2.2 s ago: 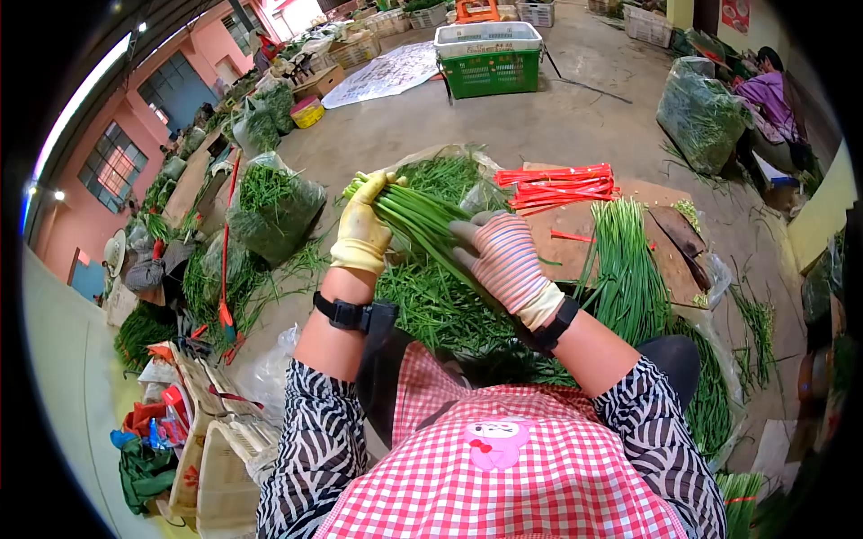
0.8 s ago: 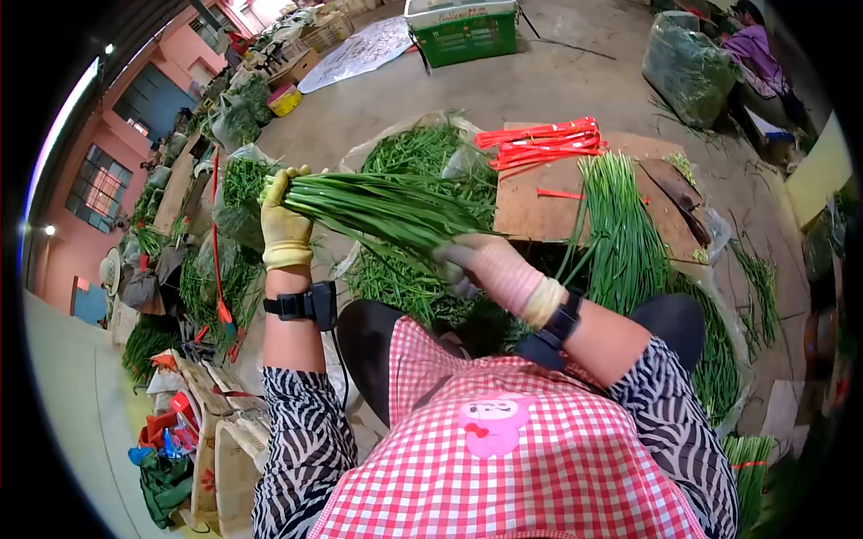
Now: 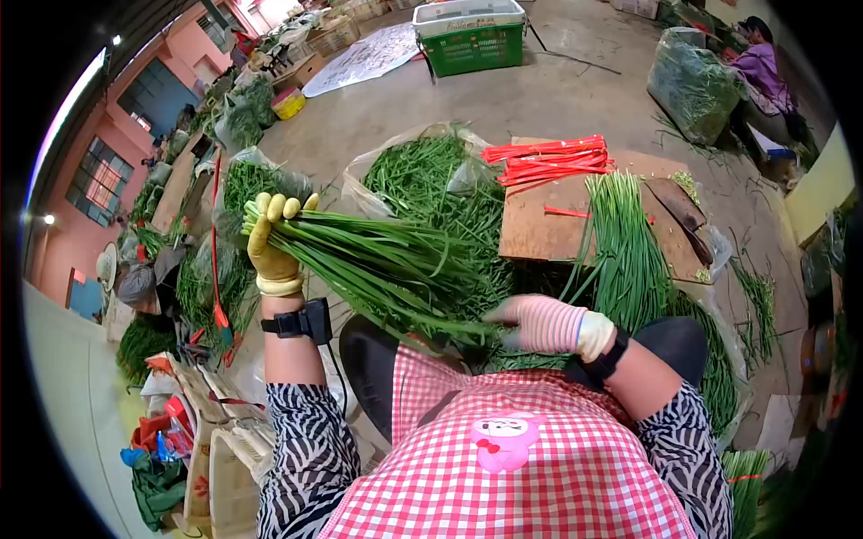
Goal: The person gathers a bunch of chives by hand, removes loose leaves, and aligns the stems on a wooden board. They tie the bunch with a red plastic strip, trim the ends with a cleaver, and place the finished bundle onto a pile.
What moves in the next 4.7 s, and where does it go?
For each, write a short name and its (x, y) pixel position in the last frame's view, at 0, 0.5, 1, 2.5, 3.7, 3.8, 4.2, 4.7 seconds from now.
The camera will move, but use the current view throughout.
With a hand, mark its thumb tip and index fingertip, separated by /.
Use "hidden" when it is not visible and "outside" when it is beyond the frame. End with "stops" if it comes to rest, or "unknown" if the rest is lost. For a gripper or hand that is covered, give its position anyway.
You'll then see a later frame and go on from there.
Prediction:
bunch of green chives: (364, 256) (398, 278) (398, 289) (414, 292) (628, 250) (627, 255) (614, 256) (615, 269)
clear plastic bag: (728, 337) (728, 337) (728, 337) (728, 337) (728, 337) (728, 337) (728, 337) (728, 305)
left hand: (264, 218)/(264, 214) (315, 221)/(314, 214) (366, 250)/(379, 228) (339, 222)/(334, 209) (561, 143)/(567, 149) (569, 169)/(564, 170) (618, 199)/(624, 185) (625, 228)/(632, 210)
right hand: (504, 336)/(487, 319) (452, 259)/(444, 239) (493, 217)/(479, 223) (481, 287)/(481, 286) (616, 199)/(614, 205) (615, 193)/(615, 197) (595, 209)/(603, 201) (751, 258)/(741, 254)

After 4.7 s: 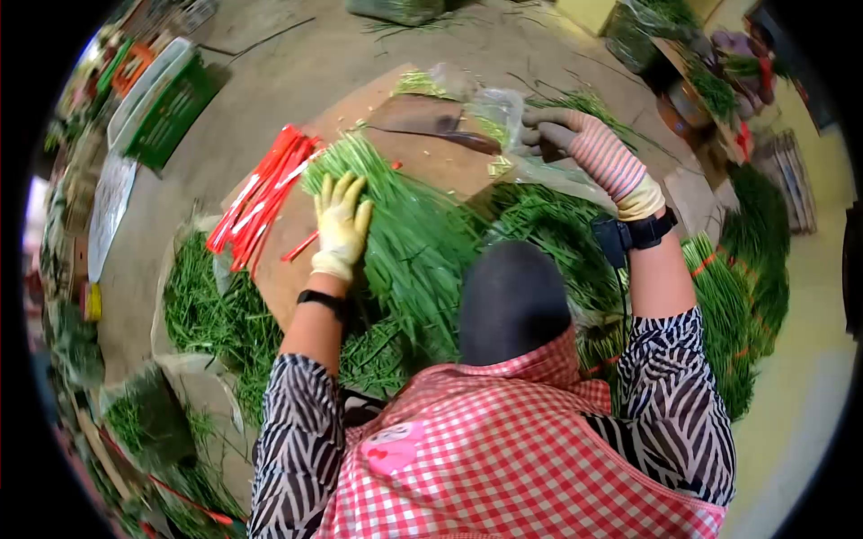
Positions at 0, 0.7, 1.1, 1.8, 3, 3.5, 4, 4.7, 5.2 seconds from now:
clear plastic bag: (553, 172) (524, 142) (567, 174) (567, 172) (557, 151) (568, 202) (540, 135) (580, 160) (580, 160)
right hand: (543, 125)/(526, 125) (552, 129)/(550, 129) (540, 188)/(542, 179) (534, 184)/(546, 181) (565, 180)/(568, 167) (571, 263)/(561, 238) (560, 139)/(569, 136) (508, 255)/(513, 239) (524, 239)/(521, 227)

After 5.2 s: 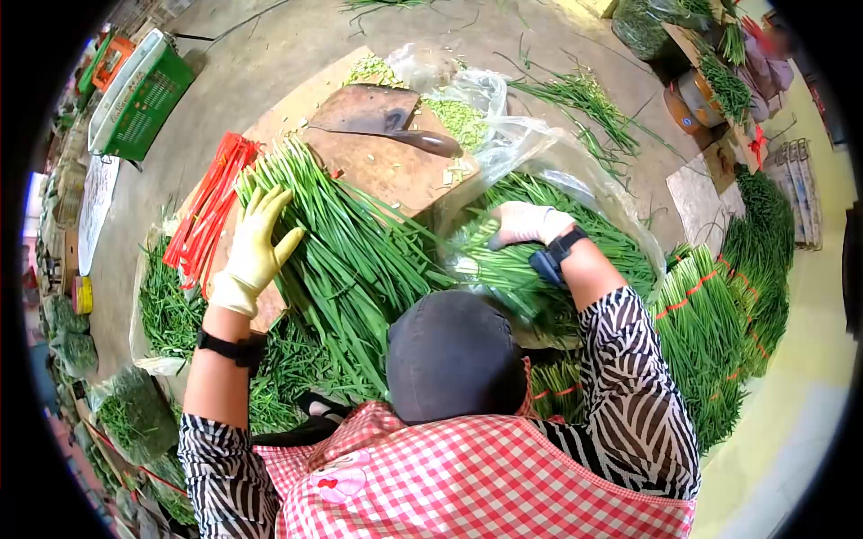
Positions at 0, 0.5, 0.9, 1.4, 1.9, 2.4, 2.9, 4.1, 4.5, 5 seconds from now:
bunch of green chives: (519, 267) (540, 233) (560, 230) (583, 226) (775, 141) hidden (194, 431) (298, 413) (187, 433) (169, 440)
left hand: (296, 232)/(289, 193) (490, 230)/(478, 209) (492, 230)/(489, 227) (491, 261)/(501, 246) (506, 253)/(524, 194) unknown
right hand: (492, 248)/(492, 230) (527, 219)/(513, 198) (542, 214)/(531, 192) (565, 222)/(554, 197) unknown

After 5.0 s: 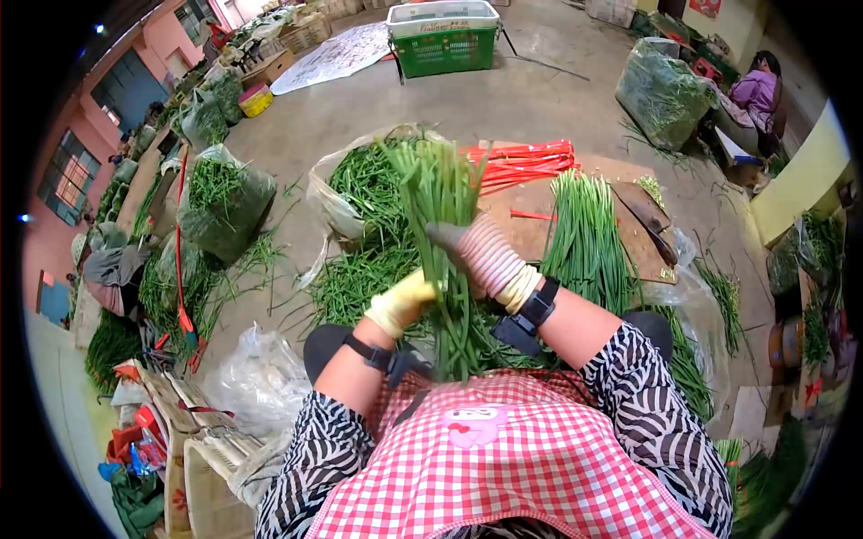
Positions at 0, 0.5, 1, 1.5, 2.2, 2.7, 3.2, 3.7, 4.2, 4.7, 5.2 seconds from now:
bunch of green chives: (445, 243) (408, 240) (397, 244) (389, 238) (402, 242) (409, 242) (403, 244) (405, 248) (410, 253) (413, 254) (421, 253)
left hand: (455, 288)/(472, 281) (418, 295)/(427, 279) (407, 294)/(417, 285) (401, 287)/(411, 278) (411, 294)/(422, 283) (416, 296)/(426, 285) (411, 296)/(420, 284) (413, 301)/(422, 288) (414, 309)/(423, 299) (413, 315)/(422, 303) (414, 311)/(429, 304)
right hand: (431, 224)/(429, 215) (450, 202)/(446, 199) (488, 188)/(487, 191) (540, 212)/(537, 210) (506, 201)/(507, 197) (462, 236)/(475, 224) (509, 163)/(514, 157) (502, 215)/(498, 197) (459, 224)/(455, 217) (571, 144)/(557, 139) (470, 201)/(466, 192)

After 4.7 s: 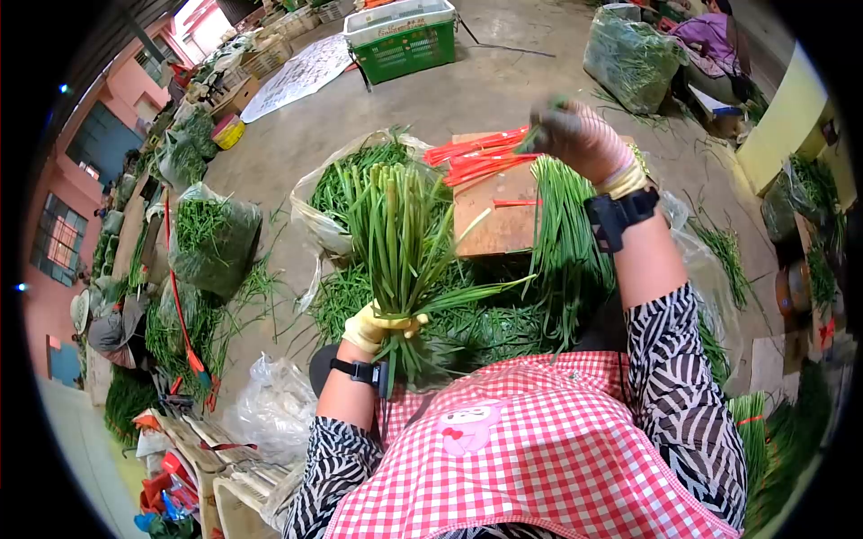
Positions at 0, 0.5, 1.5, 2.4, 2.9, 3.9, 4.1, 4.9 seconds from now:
bunch of green chives: (401, 263) (408, 260) (410, 250) (428, 259) (407, 250) (407, 254) (404, 252) (387, 248)
left hand: (411, 323)/(417, 310) (410, 320)/(425, 309) (428, 289)/(426, 277) (433, 310)/(439, 291) (421, 293)/(425, 278) (420, 307)/(435, 297) (414, 304)/(427, 294) (402, 295)/(412, 283)
right hand: (539, 125)/(524, 122) (446, 200)/(442, 192) (408, 226)/(433, 188) (486, 138)/(474, 147) (478, 245)/(471, 226) (450, 186)/(448, 183) (509, 100)/(518, 93) (471, 224)/(459, 202)

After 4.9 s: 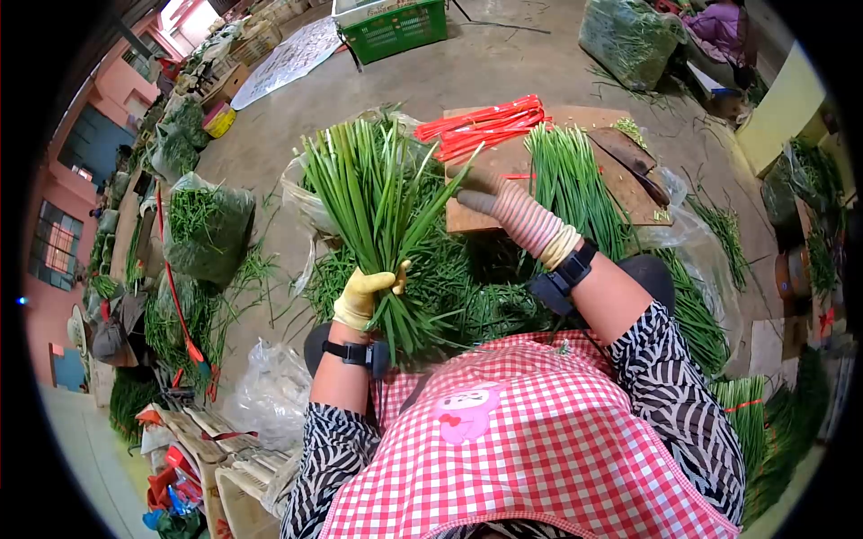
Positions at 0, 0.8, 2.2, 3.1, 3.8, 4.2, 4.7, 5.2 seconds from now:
bunch of green chives: (375, 226) (342, 229) (390, 226) (388, 229) (398, 231) (396, 233) (390, 223) (389, 218)
left hand: (391, 275)/(402, 262) (366, 288)/(378, 239) (409, 280)/(417, 261) (403, 284)/(416, 261) (417, 286)/(427, 264) (414, 290)/(426, 274) (408, 272)/(413, 256) (411, 260)/(415, 232)
right hand: (459, 199)/(448, 177) (562, 132)/(573, 136) (424, 171)/(433, 178) (444, 177)/(456, 175) (416, 185)/(415, 169) (407, 177)/(405, 184) (488, 256)/(482, 240) (474, 242)/(463, 237)

